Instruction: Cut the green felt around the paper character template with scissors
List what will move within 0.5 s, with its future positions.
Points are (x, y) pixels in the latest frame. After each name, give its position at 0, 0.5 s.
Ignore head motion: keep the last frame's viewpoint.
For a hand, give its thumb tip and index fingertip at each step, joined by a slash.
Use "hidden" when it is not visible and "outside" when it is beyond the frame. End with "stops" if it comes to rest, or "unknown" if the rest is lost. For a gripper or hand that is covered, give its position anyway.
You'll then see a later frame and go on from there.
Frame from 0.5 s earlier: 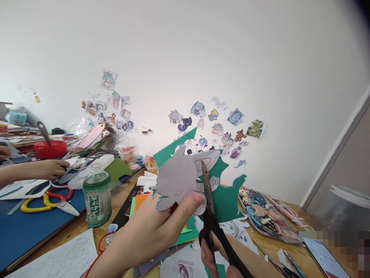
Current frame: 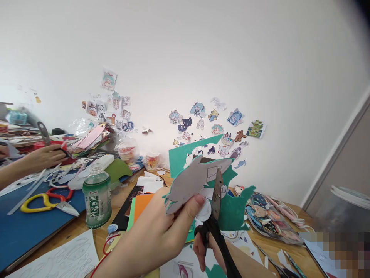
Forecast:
left hand: (196, 198)/(193, 212) (196, 207)/(195, 234)
right hand: outside/(202, 266) (202, 273)/(198, 260)

